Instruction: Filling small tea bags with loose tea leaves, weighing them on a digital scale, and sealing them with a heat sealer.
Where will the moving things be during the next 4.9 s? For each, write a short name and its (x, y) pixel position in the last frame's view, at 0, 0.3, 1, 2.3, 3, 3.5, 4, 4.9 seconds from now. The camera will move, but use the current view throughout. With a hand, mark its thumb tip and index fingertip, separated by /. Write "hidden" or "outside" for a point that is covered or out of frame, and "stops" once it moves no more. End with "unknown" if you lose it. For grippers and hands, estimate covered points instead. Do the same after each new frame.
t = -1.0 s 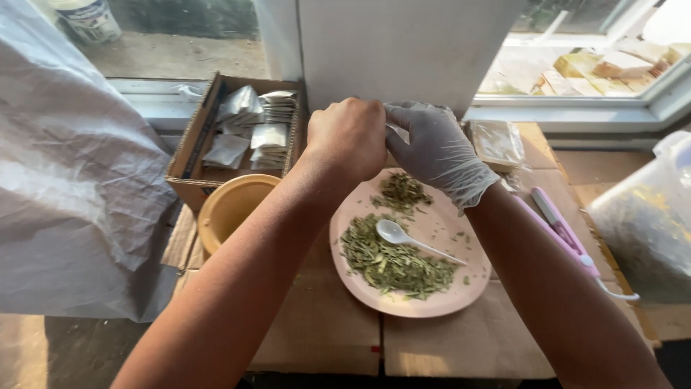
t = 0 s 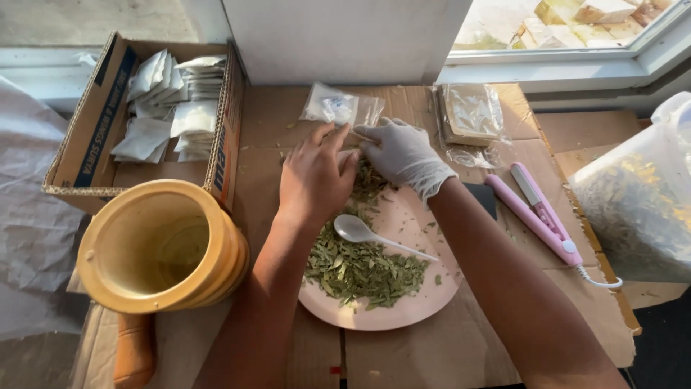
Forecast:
clear plastic pouch of empty tea bags: (340, 107) (334, 113) (355, 132) (381, 165) (388, 170) (384, 161) (392, 157) (377, 147)
empty white tea bag: hidden hidden hidden hidden hidden (401, 161) (424, 144) (473, 122)
left hand: (353, 155)/(345, 125) (349, 160)/(341, 129) (373, 175)/(342, 91) (373, 185)/(382, 128) (379, 186)/(399, 140) (378, 191)/(382, 124) (397, 197)/(375, 120) (406, 178)/(362, 132)
right hand: (357, 143)/(354, 127) (362, 137)/(358, 124) (376, 163)/(380, 131) (393, 179)/(390, 160) (383, 180)/(395, 168) (409, 161)/(416, 158) (443, 141)/(460, 113) (510, 126)/(534, 116)

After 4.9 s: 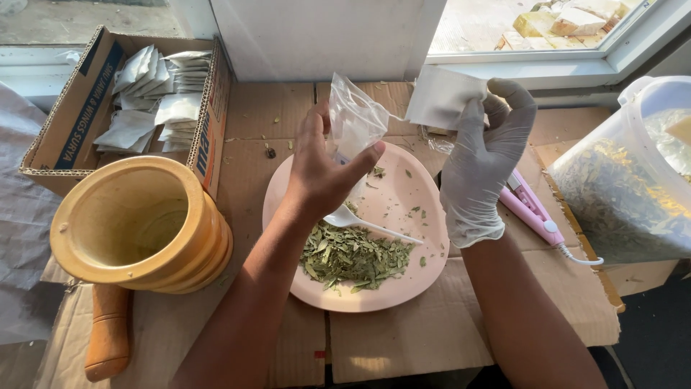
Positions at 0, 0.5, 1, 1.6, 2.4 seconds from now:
clear plastic pouch of empty tea bags: (353, 122) (339, 114) (362, 90) (339, 101) (342, 109)
empty white tea bag: (445, 98) (390, 136) (370, 140) (383, 126) (352, 150)
left hand: (381, 149)/(339, 111) (362, 135)/(318, 89) (351, 112)/(356, 71) (351, 126)/(357, 112) (335, 151)/(331, 151)
right hand: (480, 100)/(501, 89) (415, 144)/(391, 111) (366, 113)/(369, 111) (387, 122)/(384, 99) (383, 163)/(381, 155)

